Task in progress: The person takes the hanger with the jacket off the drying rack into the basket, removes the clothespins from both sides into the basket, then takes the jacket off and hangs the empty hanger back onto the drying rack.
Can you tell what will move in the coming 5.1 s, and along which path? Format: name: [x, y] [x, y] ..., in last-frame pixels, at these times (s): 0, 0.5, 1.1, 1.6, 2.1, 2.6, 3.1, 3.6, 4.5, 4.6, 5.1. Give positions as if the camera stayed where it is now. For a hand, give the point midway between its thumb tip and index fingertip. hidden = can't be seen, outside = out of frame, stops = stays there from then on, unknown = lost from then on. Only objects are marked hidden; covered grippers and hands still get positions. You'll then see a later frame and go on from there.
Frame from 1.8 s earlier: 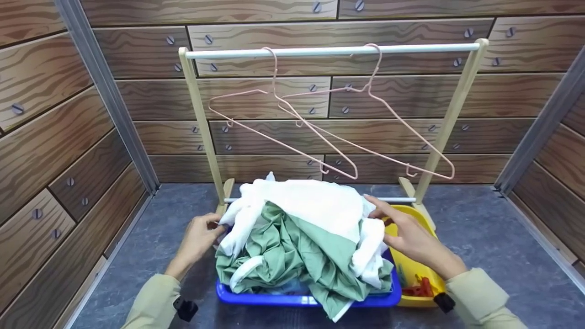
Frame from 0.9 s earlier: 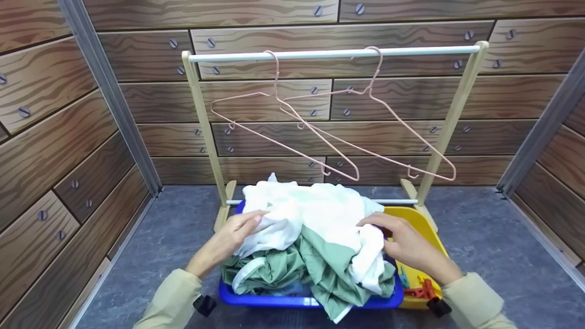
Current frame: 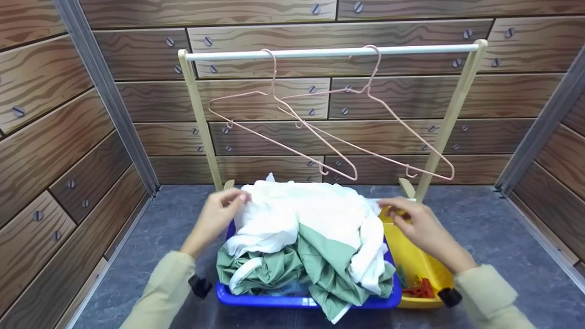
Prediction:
left hand: [259, 201] [263, 189] [272, 202] [262, 198] [262, 192] [267, 224] [262, 211] [277, 193] [278, 196] [278, 195] [274, 209]
right hand: [388, 212] [370, 197] [349, 197] [351, 200] [356, 195] [359, 224] [360, 209] [352, 196] [348, 198] [350, 198] [359, 214]

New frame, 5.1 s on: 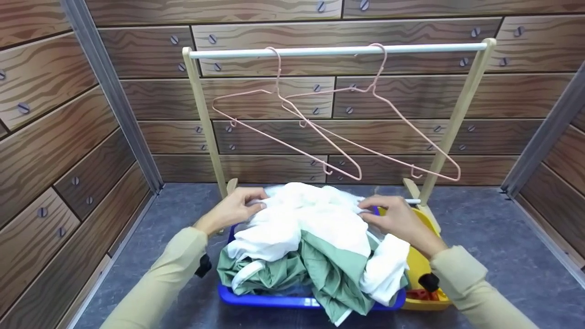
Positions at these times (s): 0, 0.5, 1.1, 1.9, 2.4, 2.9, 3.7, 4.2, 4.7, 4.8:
left hand: [277, 208] [269, 220] [268, 219] [262, 226] [268, 233] [255, 223] [257, 276] [258, 276] [265, 258] [265, 260]
right hand: [363, 215] [368, 219] [368, 205] [369, 215] [368, 217] [387, 220] [382, 299] [383, 282] [372, 257] [370, 258]

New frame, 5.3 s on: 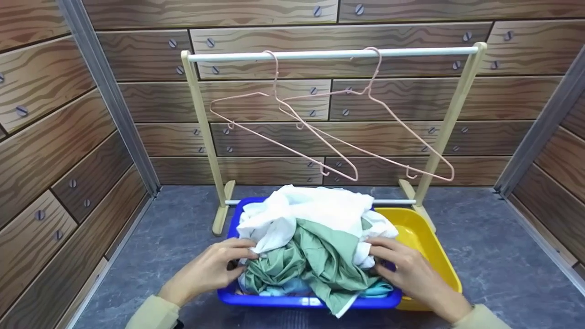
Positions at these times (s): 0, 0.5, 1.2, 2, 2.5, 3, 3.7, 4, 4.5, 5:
left hand: [262, 265] [271, 234] [304, 248] [292, 256] [280, 276] [267, 264] [269, 266] [271, 260] [277, 212] [294, 207]
right hand: [373, 259] [381, 234] [350, 243] [353, 251] [349, 280] [348, 272] [357, 265] [361, 257] [376, 222] [368, 208]

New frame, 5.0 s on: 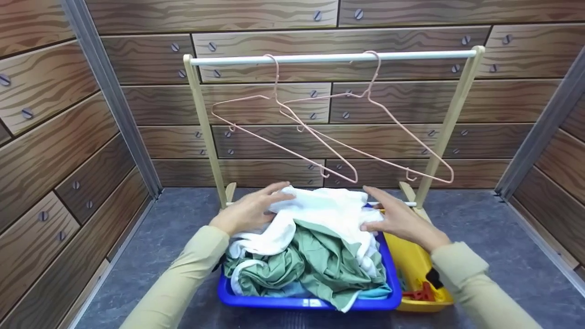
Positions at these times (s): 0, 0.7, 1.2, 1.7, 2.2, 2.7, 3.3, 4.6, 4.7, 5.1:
left hand: [294, 209] [295, 218] [286, 226] [285, 225] [266, 206] [260, 208] [262, 208] [252, 244] [250, 245] [248, 244]
right hand: [368, 210] [353, 216] [349, 224] [352, 225] [354, 198] [344, 204] [350, 196] [355, 223] [355, 226] [359, 234]

